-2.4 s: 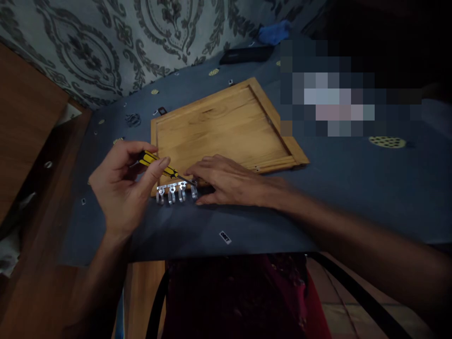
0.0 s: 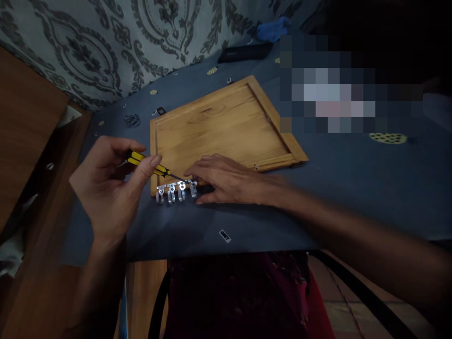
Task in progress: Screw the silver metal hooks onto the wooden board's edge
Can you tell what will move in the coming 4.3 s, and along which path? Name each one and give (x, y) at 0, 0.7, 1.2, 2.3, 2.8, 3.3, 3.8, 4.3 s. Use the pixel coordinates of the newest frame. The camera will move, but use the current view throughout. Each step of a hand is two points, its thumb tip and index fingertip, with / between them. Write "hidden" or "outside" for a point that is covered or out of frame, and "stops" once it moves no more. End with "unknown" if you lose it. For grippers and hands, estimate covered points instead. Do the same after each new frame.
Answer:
yellow and black screwdriver: (160, 169) (168, 171) (170, 168) (169, 167) (161, 167) (150, 165) (153, 140) (164, 145)
left hand: (158, 149)/(145, 149) (169, 157)/(159, 154) (162, 163)/(166, 144) (164, 163)/(168, 146) (150, 158)/(151, 143) (135, 156)/(137, 144) (143, 129)/(142, 131) (150, 144)/(156, 150)
right hand: (196, 201)/(186, 180) (196, 201)/(187, 182) (195, 201)/(188, 183) (195, 201)/(195, 188) (196, 200)/(191, 186) (195, 200)/(190, 182) (204, 155)/(198, 146) (217, 140)/(210, 136)

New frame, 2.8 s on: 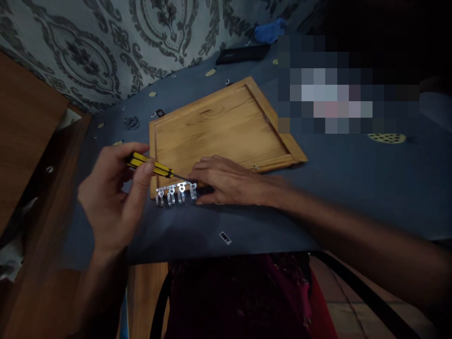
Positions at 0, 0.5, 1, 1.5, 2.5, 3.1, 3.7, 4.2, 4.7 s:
yellow and black screwdriver: (160, 169) (150, 168) (153, 142) (165, 148) (164, 153) (170, 139) stops
left hand: (149, 160)/(149, 146) (134, 158)/(136, 147) (142, 131)/(141, 133) (150, 146)/(156, 152) (159, 156)/(157, 150) (129, 122)/(124, 120) (134, 130)/(129, 126) unknown
right hand: (196, 202)/(191, 187) (195, 202)/(190, 183) (204, 157)/(197, 147) (216, 141)/(209, 138) (212, 153)/(205, 152) (213, 151)/(205, 153) (211, 153)/(205, 154) (209, 157)/(209, 160) (210, 156)/(207, 158)

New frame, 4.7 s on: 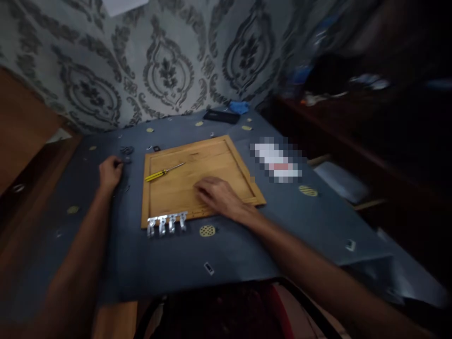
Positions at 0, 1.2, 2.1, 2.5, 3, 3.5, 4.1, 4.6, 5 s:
silver metal hook: (121, 162) hidden (175, 190) (177, 199) (191, 214) (191, 219) (190, 222) (191, 220) (192, 218)
right hand: (196, 192)/(193, 194) (195, 194)/(194, 195) (184, 204)/(176, 191) (180, 210)/(180, 213) (188, 223)/(197, 228) (188, 228)/(196, 231) (186, 230)/(193, 233) (188, 228)/(193, 235) (199, 218)/(198, 223)

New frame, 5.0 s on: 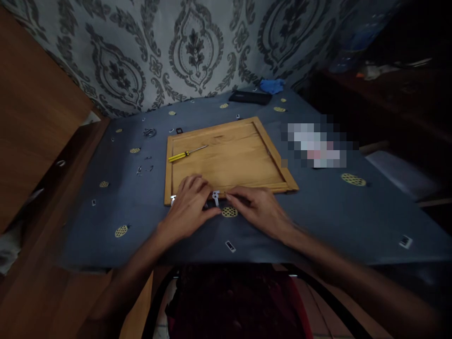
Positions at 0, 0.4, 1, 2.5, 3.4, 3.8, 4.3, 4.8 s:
left hand: (219, 209)/(213, 195) (220, 210)/(214, 194) (221, 210)/(215, 193) (222, 210)/(215, 193) (222, 210)/(215, 194) (221, 210)/(214, 193) (177, 172)/(176, 169) (138, 146)/(139, 148)
right hand: (225, 197)/(222, 202) (226, 203)/(219, 202) (227, 201)/(218, 200) (226, 203)/(217, 202) (228, 203)/(220, 206) (226, 206)/(219, 207) (229, 205)/(218, 206) (229, 203)/(218, 206)

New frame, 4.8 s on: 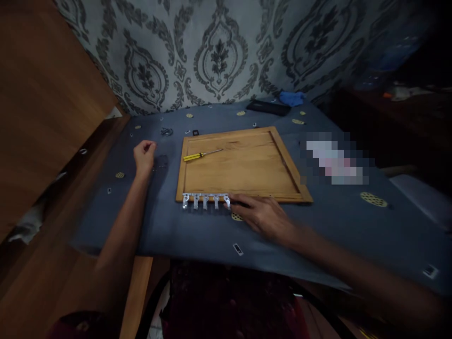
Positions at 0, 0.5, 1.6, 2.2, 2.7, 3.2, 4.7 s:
left hand: (157, 143)/(158, 145) (157, 151)/(154, 149) (159, 161)/(156, 157) (156, 158)/(152, 156) (173, 156)/(173, 154) (155, 153)/(151, 151) (214, 177)/(208, 181)

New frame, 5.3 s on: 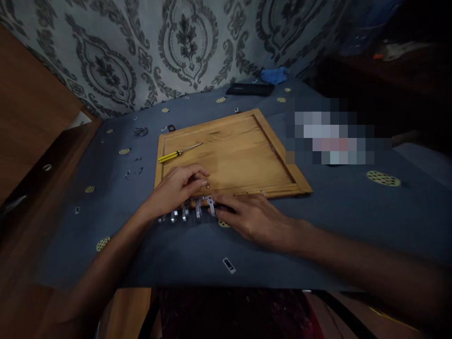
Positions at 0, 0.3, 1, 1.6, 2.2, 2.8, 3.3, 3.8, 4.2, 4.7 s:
small metal screw: (208, 186) (214, 184) (214, 184) (214, 184) (214, 184) hidden hidden (213, 192) (212, 196) (210, 198)
left hand: (206, 181)/(208, 182) (209, 218)/(207, 202) (220, 224)/(206, 203) (219, 220)/(206, 205) (218, 220)/(209, 203) (218, 220)/(208, 205) (218, 220)/(209, 203) (219, 219)/(210, 201) (218, 219)/(208, 203) (217, 219)/(208, 204)
right hand: (228, 211)/(216, 213) (223, 212)/(214, 213) (220, 215)/(217, 215) (220, 212)/(220, 216) (229, 195)/(214, 195) (218, 189)/(216, 192) (220, 185)/(218, 191) (211, 192)/(206, 182) (210, 195)/(202, 181) (206, 201)/(195, 176)

